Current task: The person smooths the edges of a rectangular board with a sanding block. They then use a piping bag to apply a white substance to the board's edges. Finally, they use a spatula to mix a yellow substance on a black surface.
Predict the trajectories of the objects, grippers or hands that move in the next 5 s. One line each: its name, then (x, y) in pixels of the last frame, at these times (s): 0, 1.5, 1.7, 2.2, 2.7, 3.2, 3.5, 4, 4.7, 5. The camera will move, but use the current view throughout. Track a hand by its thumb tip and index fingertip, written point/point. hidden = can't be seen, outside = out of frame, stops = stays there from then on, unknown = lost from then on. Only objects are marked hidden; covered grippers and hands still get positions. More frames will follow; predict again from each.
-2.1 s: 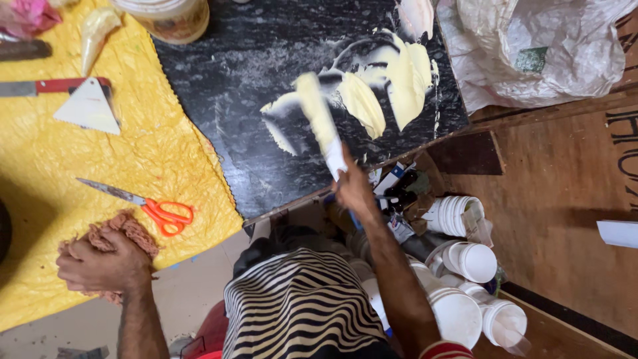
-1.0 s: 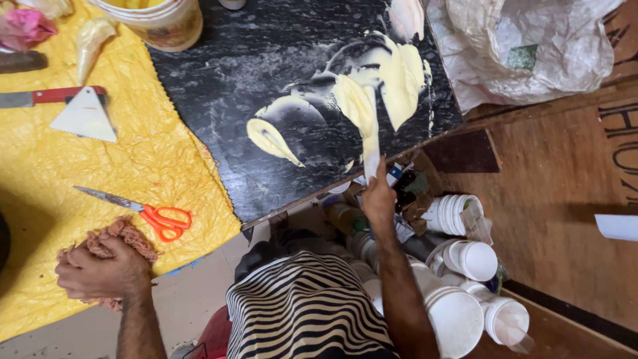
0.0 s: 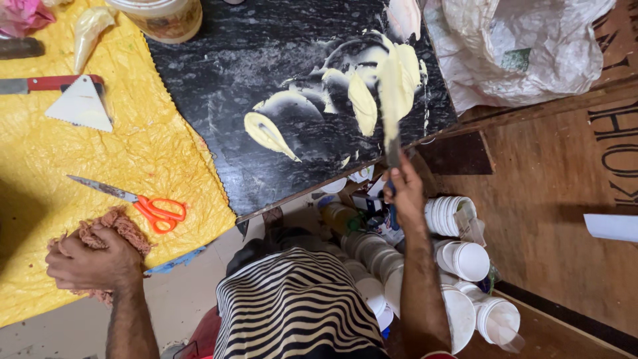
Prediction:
blue-handled metal spatula: (392, 145) (375, 139) (360, 143) (394, 147) (378, 147) (372, 152) (374, 141) (389, 141) (300, 170) (350, 133)
right hand: (390, 171)/(397, 148) (374, 169)/(374, 144) (361, 176)/(360, 150) (396, 170)/(406, 147) (385, 164)/(393, 140) (374, 178)/(378, 155) (377, 174)/(381, 152) (392, 173)/(397, 148) (315, 193)/(319, 169) (353, 149)/(363, 125)

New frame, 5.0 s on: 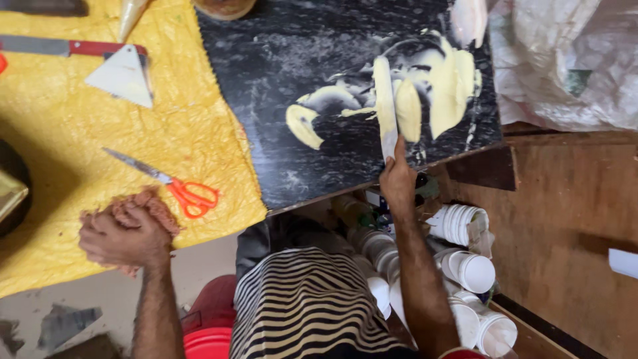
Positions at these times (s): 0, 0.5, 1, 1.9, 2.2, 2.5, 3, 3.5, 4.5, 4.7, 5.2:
blue-handled metal spatula: (389, 138) (320, 194) (324, 167) (307, 179) (316, 137) (306, 180) (324, 166) (436, 154) (442, 169) (432, 178) (418, 161)
left hand: (130, 209)/(117, 213) (130, 205)/(114, 212) (128, 203)/(110, 204) (126, 200)/(107, 202) (125, 204)/(105, 206) (125, 202)/(105, 205) (130, 207)/(111, 209) (126, 210)/(113, 217) (127, 211)/(112, 215) (127, 213)/(112, 217) (131, 214)/(104, 207)
right hand: (390, 154)/(404, 131) (331, 216)/(330, 191) (315, 204)/(324, 176) (315, 202)/(323, 178) (325, 161)/(335, 135) (326, 205)/(328, 181) (328, 205)/(325, 174) (426, 193)/(440, 171) (434, 205)/(443, 183) (428, 201)/(440, 179) (409, 209)/(420, 183)

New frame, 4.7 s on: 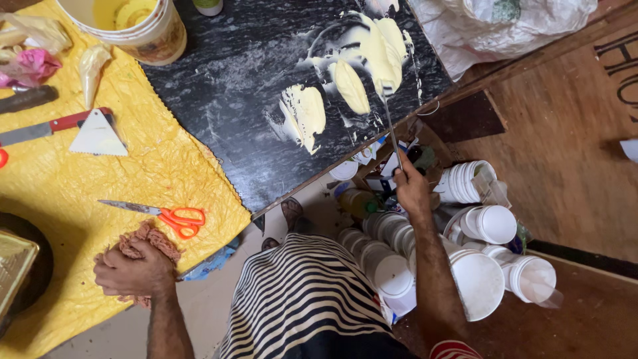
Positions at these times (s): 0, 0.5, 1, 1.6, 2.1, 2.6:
blue-handled metal spatula: (395, 146) (372, 132) (351, 141) (340, 149) (337, 165) (322, 169)
brown rag: (143, 254) (134, 255) (137, 257) (146, 275) stops
left hand: (133, 247)/(120, 253) (135, 245)/(110, 244) (132, 249)/(118, 242) (131, 199)/(112, 203) outside outside
right hand: (399, 168)/(402, 144) (378, 177)/(379, 151) (365, 163)/(362, 141) (350, 175)/(345, 154) (334, 150)/(331, 129) (336, 140)/(334, 117)

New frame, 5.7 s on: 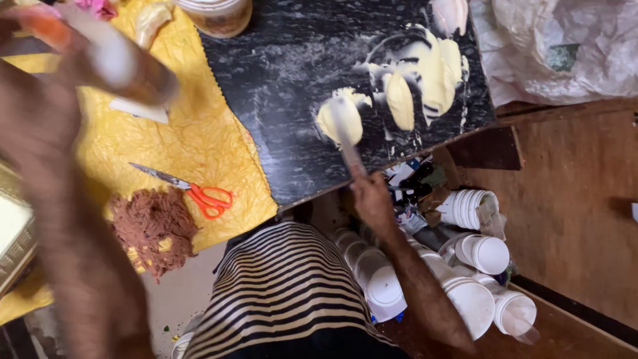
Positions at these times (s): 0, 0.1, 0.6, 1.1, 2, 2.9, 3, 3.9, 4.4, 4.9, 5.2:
blue-handled metal spatula: (352, 158) (351, 169) (367, 174) (388, 196) (379, 194) (376, 193) (376, 193) (362, 181) (348, 173) (356, 176) (341, 176)
white bottle with orange cap: hidden (188, 123) (225, 154) (283, 126) (288, 118) (287, 116) (288, 116) (280, 110) hidden hidden hidden
brown rag: (154, 229) (154, 229) (154, 229) (154, 229) (154, 229) (154, 229) (154, 229) (154, 229) (154, 229) (154, 229) (155, 215)
right hand: (356, 187)/(354, 166) (361, 194)/(356, 172) (374, 201)/(368, 181) (393, 227)/(393, 204) (386, 223)/(381, 201) (383, 222)/(379, 201) (384, 222)/(379, 200) (369, 212)/(362, 190) (356, 204)/(350, 185) (366, 209)/(357, 186) (353, 204)/(345, 182)

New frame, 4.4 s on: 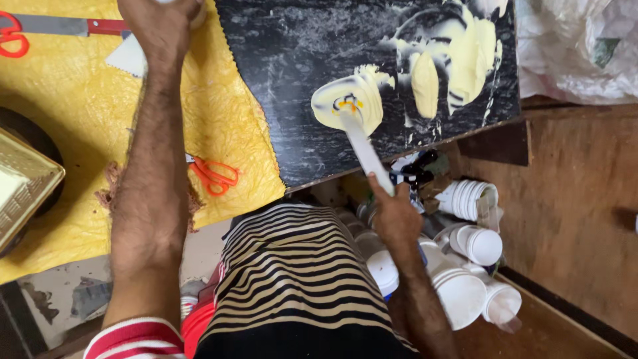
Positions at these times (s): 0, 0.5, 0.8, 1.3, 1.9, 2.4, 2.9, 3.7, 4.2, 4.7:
blue-handled metal spatula: (372, 166) (379, 169) (364, 168) (382, 171) (373, 151) (350, 147) (392, 143) (361, 135) (342, 156) (358, 192)
brown rag: (112, 189) (112, 189) (152, 181) (149, 190) (162, 197) stops
right hand: (376, 200)/(372, 178) (384, 205)/(378, 180) (371, 199)/(366, 175) (388, 204)/(383, 176) (365, 172)/(372, 150) (343, 171)/(346, 148) (386, 171)/(392, 151) (353, 163)/(357, 140) (350, 180)/(344, 154) (374, 196)/(366, 183)

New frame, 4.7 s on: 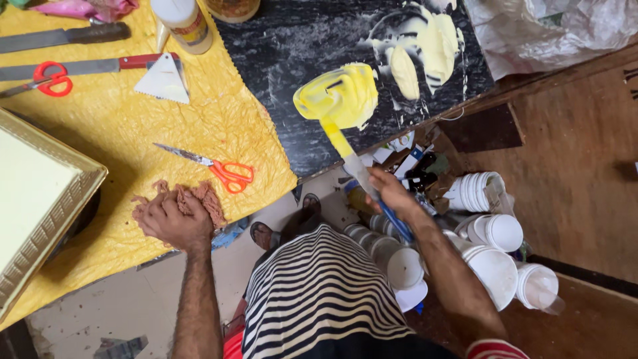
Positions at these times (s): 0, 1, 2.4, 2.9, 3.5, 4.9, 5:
blue-handled metal spatula: (360, 175) (365, 128) (360, 139) (357, 120) (365, 138) (369, 138) (363, 149)
right hand: (375, 174)/(366, 166) (366, 156)/(364, 131) (362, 168)/(359, 141) (366, 150)/(357, 128) (378, 156)/(372, 140) (381, 136)/(374, 129) (377, 160)/(368, 164)

